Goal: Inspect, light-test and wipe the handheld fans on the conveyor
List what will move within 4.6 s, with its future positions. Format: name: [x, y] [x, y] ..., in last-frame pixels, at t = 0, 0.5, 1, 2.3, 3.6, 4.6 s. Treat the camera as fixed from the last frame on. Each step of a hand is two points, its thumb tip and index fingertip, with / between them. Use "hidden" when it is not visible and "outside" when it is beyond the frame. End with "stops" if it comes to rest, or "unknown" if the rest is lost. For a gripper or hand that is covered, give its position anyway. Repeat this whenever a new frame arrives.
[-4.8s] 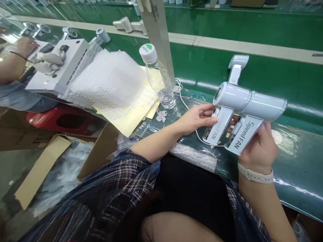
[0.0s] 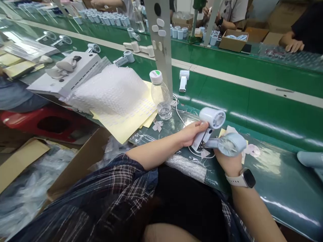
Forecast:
light blue handheld fan: [208, 124] [232, 152] [223, 146] [189, 116] [188, 114] [195, 113]
light blue handheld fan: hidden hidden [231, 128] [202, 112] [201, 110] [207, 114]
white charging cable: [191, 149] [191, 149] [191, 149] [186, 160] [188, 156] [191, 156]
white wiping cloth: [232, 131] [232, 131] [232, 131] [232, 131] [232, 131] [226, 136]
left hand: [208, 123]/[213, 129] [209, 182]/[216, 166] [216, 164]/[220, 145] [178, 113]/[198, 125] [177, 108]/[197, 120] [183, 102]/[201, 118]

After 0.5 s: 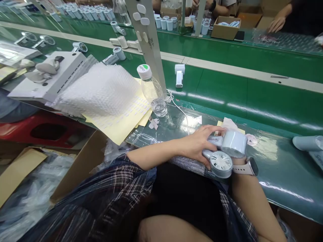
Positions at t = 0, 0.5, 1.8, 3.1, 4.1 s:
light blue handheld fan: [230, 143] [220, 139] [183, 111] [181, 109] [189, 107]
light blue handheld fan: hidden [227, 120] [195, 106] [193, 104] [202, 107]
white charging cable: [184, 116] [184, 116] [184, 155] [186, 152] [189, 152]
white wiping cloth: [230, 124] [230, 124] [230, 124] [230, 124] [223, 128]
left hand: [208, 175]/[214, 159] [214, 157]/[217, 138] [171, 109]/[194, 120] [169, 104]/[192, 115] [177, 98]/[196, 112]

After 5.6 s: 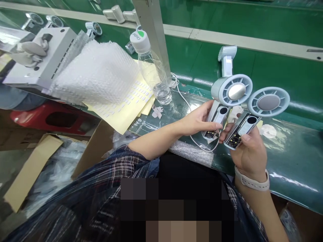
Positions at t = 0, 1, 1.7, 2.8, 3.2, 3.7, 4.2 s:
light blue handheld fan: [226, 102] [225, 104] hidden [221, 104] [230, 111] [227, 112] [222, 132]
light blue handheld fan: [260, 112] [256, 114] [255, 115] [263, 123] [263, 122] [255, 122] [261, 146]
left hand: [226, 131]/[223, 110] [227, 124]/[221, 109] unknown
right hand: [239, 132]/[237, 121] [243, 129]/[234, 118] [257, 123]/[238, 123] [271, 125]/[247, 122] [261, 123]/[258, 114] [259, 125]/[251, 115] [226, 148]/[259, 128]

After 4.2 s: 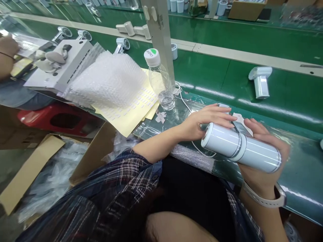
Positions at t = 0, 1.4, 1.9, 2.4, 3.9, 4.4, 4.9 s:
light blue handheld fan: [222, 138] [181, 146] [102, 151] [172, 141] [193, 107] [204, 121] [285, 117]
light blue handheld fan: [258, 152] hidden hidden outside outside [254, 133] [299, 134]
left hand: [222, 133]/[232, 130] [209, 126]/[205, 114] [176, 119]/[188, 108] [206, 130]/[194, 117] [205, 112]/[200, 109] [217, 139]/[218, 112] [274, 128]/[268, 109]

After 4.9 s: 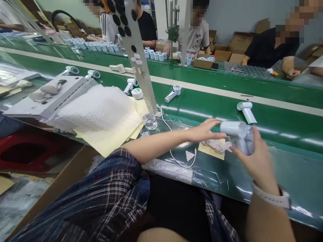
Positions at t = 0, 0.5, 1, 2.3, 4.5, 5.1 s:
light blue handheld fan: [246, 111] [246, 111] [239, 110] [177, 115] [214, 127] [208, 129]
light blue handheld fan: [174, 93] [180, 91] [188, 123] [170, 118] [186, 139] [184, 124]
white charging cable: [174, 159] [174, 159] [174, 159] [167, 158] [178, 155] [178, 155]
left hand: [226, 137]/[223, 124] [185, 91]/[180, 90] [193, 127]/[192, 127] [162, 112]/[177, 125] [184, 144]/[192, 139] [191, 146]/[190, 133]
right hand: [229, 145]/[251, 129] [293, 148]/[293, 142] [231, 110]/[231, 111] [176, 153]/[175, 155] [199, 146]/[203, 138] [201, 143]/[202, 136]

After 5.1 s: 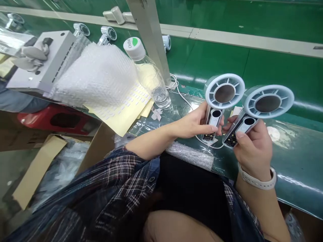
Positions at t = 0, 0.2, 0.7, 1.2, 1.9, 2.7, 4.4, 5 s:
light blue handheld fan: [260, 111] [253, 110] [254, 108] [250, 119] [234, 114] [228, 118] [222, 113] [221, 112]
light blue handheld fan: [220, 103] [224, 102] [218, 103] [210, 116] [210, 116] [210, 116] hidden hidden
bubble wrap bag: hidden hidden hidden hidden hidden hidden [186, 96] [176, 93]
left hand: [224, 136]/[219, 115] [224, 133]/[221, 112] [217, 122]/[209, 106] [172, 135]/[183, 125] [148, 91]/[149, 94] [219, 102]/[206, 100] [205, 109]/[212, 99] [209, 113]/[235, 100]
right hand: [235, 129]/[237, 119] [231, 127]/[234, 116] [232, 125]/[238, 115] [235, 129]/[242, 119] [220, 130]/[223, 119] [217, 132]/[222, 120] [219, 128]/[218, 118] [206, 130]/[210, 121]

